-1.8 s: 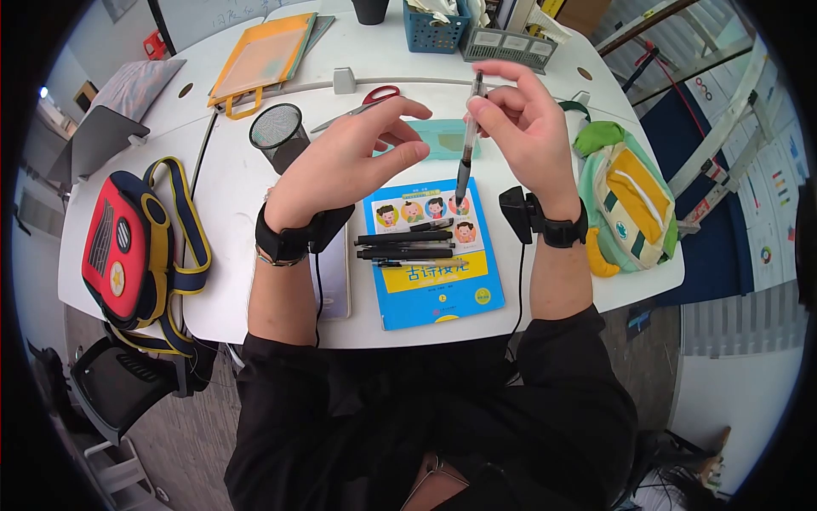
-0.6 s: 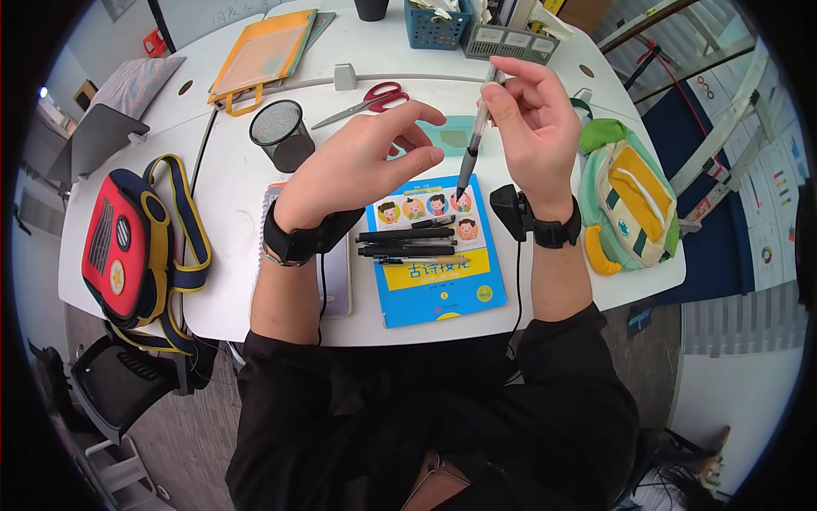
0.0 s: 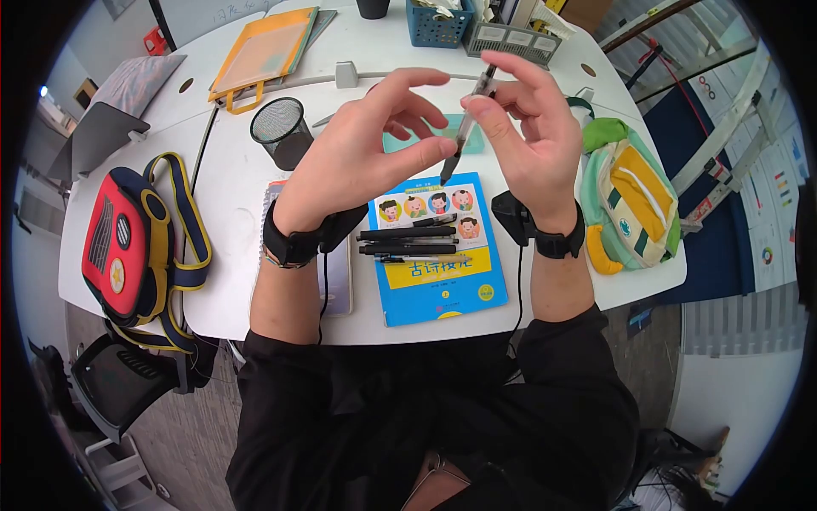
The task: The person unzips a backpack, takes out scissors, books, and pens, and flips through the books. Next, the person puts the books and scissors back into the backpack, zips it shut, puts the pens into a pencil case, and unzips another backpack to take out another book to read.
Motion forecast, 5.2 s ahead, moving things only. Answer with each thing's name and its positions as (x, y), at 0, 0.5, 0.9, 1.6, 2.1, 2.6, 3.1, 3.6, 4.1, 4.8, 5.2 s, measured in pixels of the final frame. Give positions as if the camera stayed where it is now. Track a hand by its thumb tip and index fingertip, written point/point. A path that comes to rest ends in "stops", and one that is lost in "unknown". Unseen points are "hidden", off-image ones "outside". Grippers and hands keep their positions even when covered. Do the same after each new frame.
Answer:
clear gel pen with black cap: (467, 124) (420, 124) (405, 122) (240, 92) (289, 118) stops
black marker pen: (408, 233) (408, 233) (408, 233) (408, 233) (389, 234) (402, 163) (368, 133) (390, 119) (235, 89) hidden hidden
white-barrel gel pen with black cap: (419, 222) (419, 222) (419, 222) (419, 222) (419, 222) (419, 222) (419, 222) (419, 222) (402, 232) (377, 246) (400, 175)
left hand: (446, 142)/(449, 94) (428, 138)/(428, 115) (401, 141)/(405, 111) (242, 78)/(223, 58) (266, 98)/(252, 74) (372, 132)/(373, 105) (344, 118)/(343, 101) (361, 151)/(363, 117) (249, 86)/(238, 77) (295, 99)/(282, 82) (361, 125)/(359, 98)
right hand: (472, 108)/(489, 60) (454, 126)/(467, 109) (456, 123)/(456, 109) (427, 155)/(417, 134) (403, 237)/(406, 221) (412, 181)/(412, 170) (408, 167)/(398, 144) (436, 110)/(434, 100) (387, 245)/(373, 219) (387, 248)/(390, 238) (403, 161)/(396, 133)

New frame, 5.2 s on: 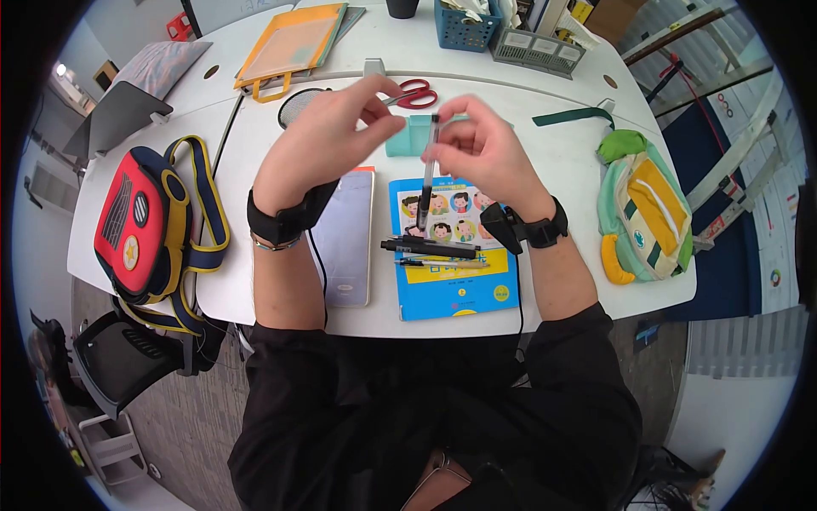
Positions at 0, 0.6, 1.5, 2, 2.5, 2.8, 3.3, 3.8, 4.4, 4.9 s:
white-barrel gel pen with black cap: (429, 170) (439, 145) (290, 110) (292, 111) (290, 109) stops
clear retractable pen with black grip: (434, 243) (434, 243) (399, 239) (402, 240) (433, 214) (450, 161) (473, 139) (474, 138) (429, 110) (290, 102)
left hand: (393, 119)/(392, 93) (441, 150)/(450, 109) (292, 87)/(290, 72) (291, 86)/(288, 71) (310, 83)/(299, 60) (389, 112)/(391, 81) (459, 212)/(442, 190) (454, 203)/(440, 178) (426, 129)/(418, 115) (293, 91)/(279, 81)
right hand: (431, 157)/(427, 129) (472, 104)/(469, 85) (409, 242)/(405, 218) (409, 249)/(413, 235) (415, 198)/(403, 177) (446, 138)/(440, 94) (478, 103)/(500, 59) (473, 108)/(498, 61) (451, 122)/(483, 60) (409, 232)/(404, 208)

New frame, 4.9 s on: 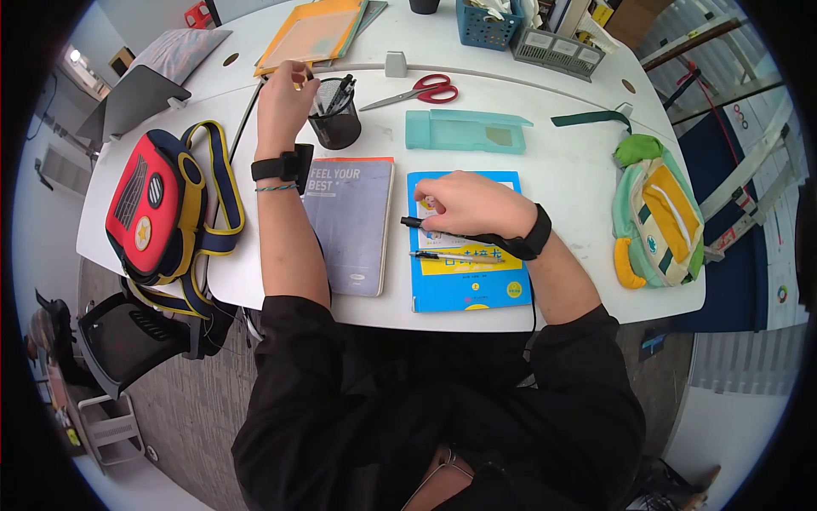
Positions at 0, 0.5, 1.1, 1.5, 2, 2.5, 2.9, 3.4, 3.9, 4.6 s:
black marker with white lettering: (444, 230) (451, 188) (479, 109) (469, 107) (311, 72) hidden hidden hidden hidden hidden
clear and beige pen: (456, 257) (456, 257) (456, 257) (456, 257) (456, 257) (420, 248) (446, 164) (466, 139) (462, 142) (456, 145)
left hand: (315, 79)/(301, 69) (341, 53)/(333, 39) (450, 141)/(442, 125) (458, 127)/(457, 101) (313, 70)/(307, 37) (320, 74)/(313, 45) (399, 89)/(398, 61) (464, 147)/(464, 125) (460, 148)/(465, 123) (457, 144)/(462, 121)
right hand: (426, 224)/(422, 200) (444, 173)/(426, 142) (497, 100)/(509, 77) (469, 115)/(485, 84) (427, 241)/(424, 213) (429, 250)/(420, 241) (463, 162)/(461, 153) (489, 102)/(490, 92) (482, 103)/(482, 94) (478, 106)/(479, 94)

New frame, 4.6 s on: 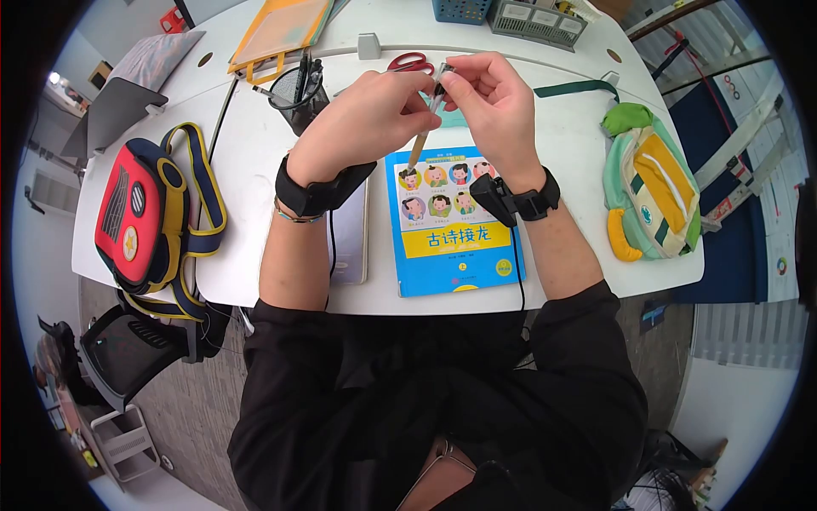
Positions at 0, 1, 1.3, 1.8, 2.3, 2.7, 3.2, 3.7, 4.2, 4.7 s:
clear and beige pen: (426, 120) (426, 116) (427, 116) (427, 116) (432, 109) (283, 40) (290, 83) hidden hidden hidden
left hand: (429, 119)/(433, 96) (428, 118)/(434, 90) (428, 119)/(436, 91) (429, 118)/(436, 92) (430, 117)/(437, 89) (298, 32)/outside (285, 73)/(286, 65) (287, 65)/(285, 53) (356, 80)/(357, 58) (482, 242)/(499, 208)
right hand: (447, 77)/(448, 65) (446, 78)/(448, 59) (448, 77)/(449, 61) (448, 77)/(448, 61) (450, 76)/(459, 42) (458, 75)/(480, 26) (449, 83)/(457, 38) (437, 93)/(426, 77) (497, 165)/(489, 143) (509, 275)/(526, 249)

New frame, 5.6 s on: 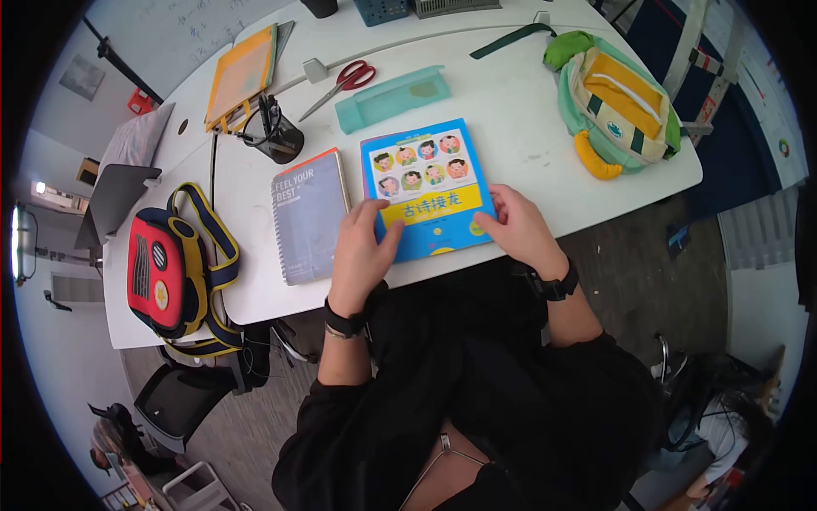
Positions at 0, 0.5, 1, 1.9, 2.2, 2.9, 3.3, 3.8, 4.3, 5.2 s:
blue children's poetry book: (425, 192) (453, 175) (401, 184) (371, 199) stops
grey-purple spiral notebook: (313, 218) (313, 218) (313, 218) (313, 207) (319, 132) (368, 148) (357, 121) (359, 136) stops
left hand: (398, 225)/(385, 205) (431, 227)/(427, 203) (372, 232)/(356, 199) (288, 237)/(269, 215) (283, 176)/(258, 149) (327, 146)/(353, 131) (304, 144)/(295, 116) (311, 147)/(273, 105) (298, 132)/(297, 115) (305, 133)/(303, 117)
right hand: (477, 222)/(483, 191) (482, 208)/(462, 179) (439, 218)/(422, 191) (413, 193)/(401, 173) (387, 128)/(373, 140) (406, 131)/(411, 145) (440, 91)/(433, 98) (415, 118)/(412, 131) (418, 115)/(417, 128) (413, 123)/(412, 137)

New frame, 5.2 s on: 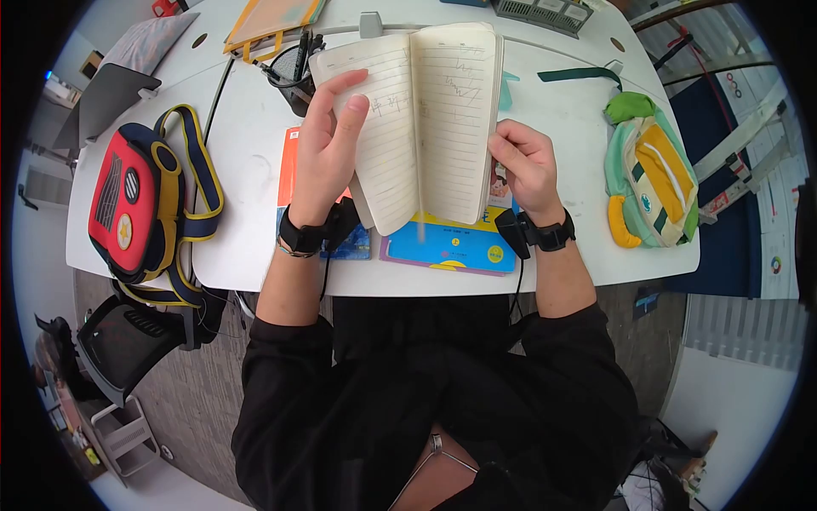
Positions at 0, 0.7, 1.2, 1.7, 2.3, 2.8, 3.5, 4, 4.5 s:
grey-purple spiral notebook: (416, 125) (415, 126) (418, 128) (416, 116) (424, 115) (430, 112) (437, 105) (429, 99) (430, 99)
left hand: (365, 100)/(364, 77) (336, 92)/(352, 73) (349, 100)/(321, 54) (348, 108)/(350, 66) (345, 101)/(360, 76) (339, 97)/(352, 72) (335, 107)/(349, 91) (321, 101)/(333, 97) (325, 101)/(338, 98)
right hand: (492, 137)/(481, 150) (491, 139)/(481, 151) (493, 142)/(485, 155) (517, 121)/(498, 116) (538, 107)/(514, 102) (549, 102)/(531, 99) (553, 103)/(536, 99) (547, 101)/(528, 98) (547, 101)/(529, 98)

